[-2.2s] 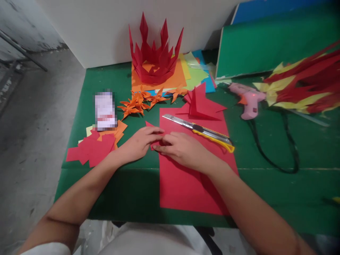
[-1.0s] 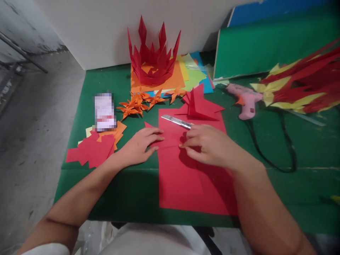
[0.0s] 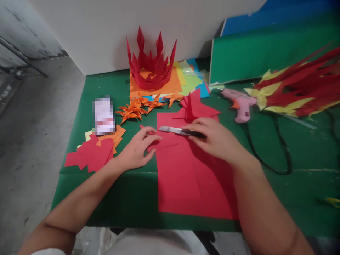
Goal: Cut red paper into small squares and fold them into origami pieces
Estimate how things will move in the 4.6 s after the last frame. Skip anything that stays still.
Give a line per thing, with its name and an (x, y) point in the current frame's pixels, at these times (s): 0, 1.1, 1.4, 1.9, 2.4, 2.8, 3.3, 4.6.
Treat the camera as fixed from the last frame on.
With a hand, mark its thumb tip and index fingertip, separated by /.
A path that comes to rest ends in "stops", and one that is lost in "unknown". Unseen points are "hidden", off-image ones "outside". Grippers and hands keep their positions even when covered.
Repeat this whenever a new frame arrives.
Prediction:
yellow utility knife: (193, 133) (198, 136) (198, 137) (197, 137) (195, 139) (190, 142) (185, 144) (189, 145)
small red paper sheet: (165, 140) (163, 136) (163, 136) (163, 136) (163, 136) (163, 136) (163, 137) (159, 145)
left hand: (154, 148)/(161, 139) (156, 144)/(161, 139) (155, 144)/(161, 138) (157, 145)/(161, 138) (146, 141)/(161, 139) (146, 141)/(161, 139) (147, 140)/(162, 139) (151, 136)/(156, 136)
right hand: (191, 134)/(182, 130) (192, 137)/(180, 136) (194, 137)/(182, 138) (189, 137)/(177, 139) (188, 140)/(175, 140) (182, 143)/(171, 143) (176, 145)/(166, 146) (171, 138)/(163, 138)

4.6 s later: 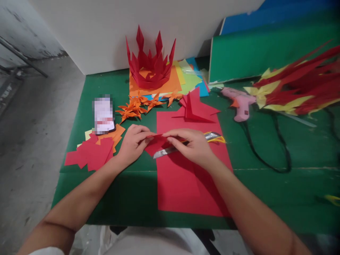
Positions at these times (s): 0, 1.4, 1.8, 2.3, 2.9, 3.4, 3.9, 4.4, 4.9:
yellow utility knife: (189, 144) (192, 129) stops
small red paper sheet: (158, 143) (172, 156) (167, 151) (167, 151) (165, 148) (166, 142) (159, 145) (163, 145) (167, 147)
red paper offcut strip: hidden (109, 146) (117, 141) stops
left hand: (150, 135)/(155, 135) (134, 133)/(141, 121) (165, 156)/(160, 137) (163, 153)/(160, 148) (160, 150)/(159, 150) (154, 137)/(156, 135) (155, 136)/(148, 130) (157, 140)/(150, 139) (159, 141)/(152, 138)
right hand: (170, 136)/(163, 136) (182, 135)/(175, 128) (166, 159)/(157, 141) (162, 156)/(164, 147) (168, 150)/(167, 145) (177, 129)/(178, 124) (162, 148)/(159, 150) (164, 141)/(164, 139) (164, 139)/(181, 142)

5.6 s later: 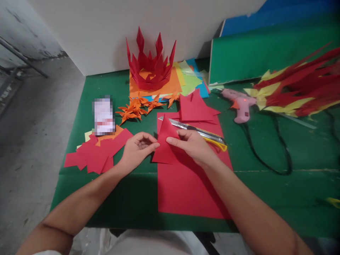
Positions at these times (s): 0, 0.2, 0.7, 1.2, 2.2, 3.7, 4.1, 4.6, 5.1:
small red paper sheet: (166, 147) (166, 147) (166, 147) (166, 146) (167, 146) (168, 156) (168, 161) (168, 155) (168, 152)
left hand: (161, 144)/(153, 143) (160, 144)/(152, 142) (159, 144)/(152, 143) (158, 144)/(154, 141) (161, 147)/(155, 141) (160, 154)/(171, 148) (159, 158)/(175, 149) (160, 156)/(167, 136) (163, 157)/(165, 128)
right hand: (165, 138)/(172, 144) (164, 139)/(172, 143) (164, 138)/(168, 141) (164, 138)/(168, 141) (164, 138)/(170, 142) (164, 137)/(168, 139) (166, 136)/(167, 139) (167, 131)/(170, 134) (161, 140)/(164, 144)

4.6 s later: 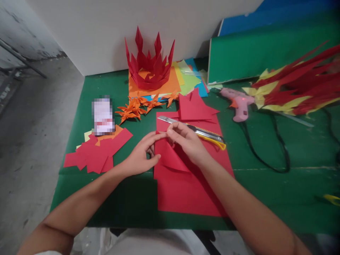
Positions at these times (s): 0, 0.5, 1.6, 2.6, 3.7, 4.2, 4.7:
small red paper sheet: (168, 154) (167, 151) (160, 146) (169, 144) (162, 149) (160, 143) (162, 142)
left hand: (160, 155)/(166, 136) (162, 156)/(165, 127) (155, 142)/(153, 119) (154, 139)/(157, 140) (155, 145)/(162, 141) (147, 141)/(157, 141) (154, 145)/(160, 143)
right hand: (166, 130)/(169, 134) (161, 139)/(164, 143) (163, 137)/(168, 143) (177, 128)/(176, 133) (171, 155)/(168, 153) (169, 144)/(173, 147) (167, 142)/(173, 144)

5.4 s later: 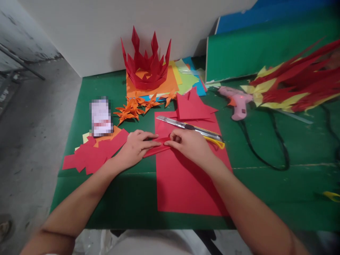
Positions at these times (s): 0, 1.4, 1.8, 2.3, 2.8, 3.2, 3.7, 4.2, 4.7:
left hand: (149, 143)/(160, 145) (152, 145)/(161, 145) (152, 145)/(161, 145) (154, 146)/(161, 146) (155, 147)/(158, 147) (153, 146)/(155, 149) (154, 147)/(161, 145) (157, 154)/(159, 140) (156, 153)/(158, 144)
right hand: (165, 142)/(173, 143) (168, 142)/(176, 142) (170, 143)/(179, 144) (163, 147)/(173, 148) (149, 149)/(158, 147) (143, 153)/(149, 141) (174, 143)/(172, 132) (186, 131)/(182, 123) (187, 132)/(177, 129)

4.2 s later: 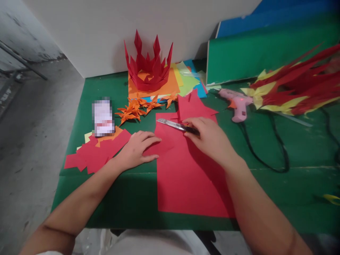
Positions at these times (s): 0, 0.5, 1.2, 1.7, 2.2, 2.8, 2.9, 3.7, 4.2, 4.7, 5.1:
yellow utility knife: (190, 130) (191, 134) (196, 136) (196, 139) (188, 143) (193, 132) (192, 131) (198, 138) (200, 135) (186, 144) (180, 148)
left hand: (158, 155)/(160, 141) (157, 154)/(159, 145) (155, 145)/(161, 142) (155, 145)/(162, 143) (155, 146)/(161, 143) (154, 145)/(158, 144) (156, 148)/(156, 144) (153, 143)/(158, 144) (157, 148)/(160, 143) (150, 143)/(159, 143) (151, 144)/(157, 146)
right hand: (187, 133)/(183, 124) (188, 134)/(177, 130) (188, 137)/(175, 138) (187, 140)/(175, 142) (180, 146)/(169, 148) (193, 133)/(180, 129) (192, 131)/(179, 127) (190, 138)/(177, 137) (192, 135)/(177, 137) (179, 147)/(170, 147) (173, 153)/(167, 154)

